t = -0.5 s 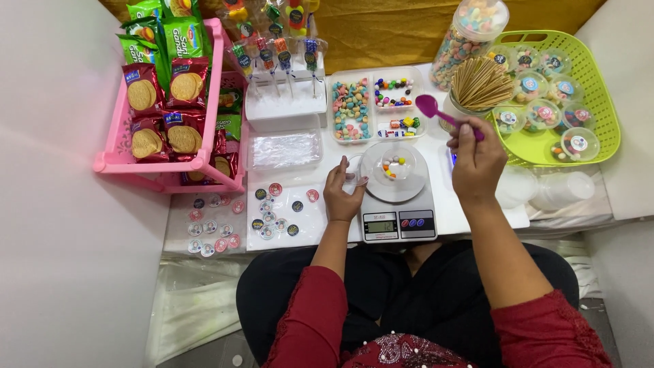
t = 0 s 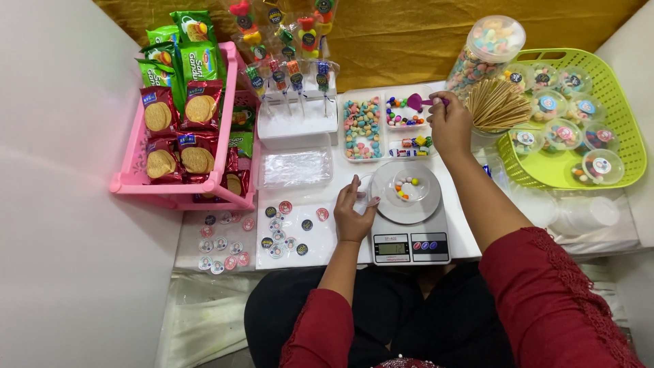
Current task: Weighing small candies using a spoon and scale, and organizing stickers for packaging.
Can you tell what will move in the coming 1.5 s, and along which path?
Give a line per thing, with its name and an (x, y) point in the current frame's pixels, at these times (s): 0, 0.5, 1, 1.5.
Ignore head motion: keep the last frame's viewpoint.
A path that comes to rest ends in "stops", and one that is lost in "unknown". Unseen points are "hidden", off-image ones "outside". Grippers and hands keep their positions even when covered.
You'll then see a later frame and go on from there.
purple plastic spoon: (426, 102) (411, 102) stops

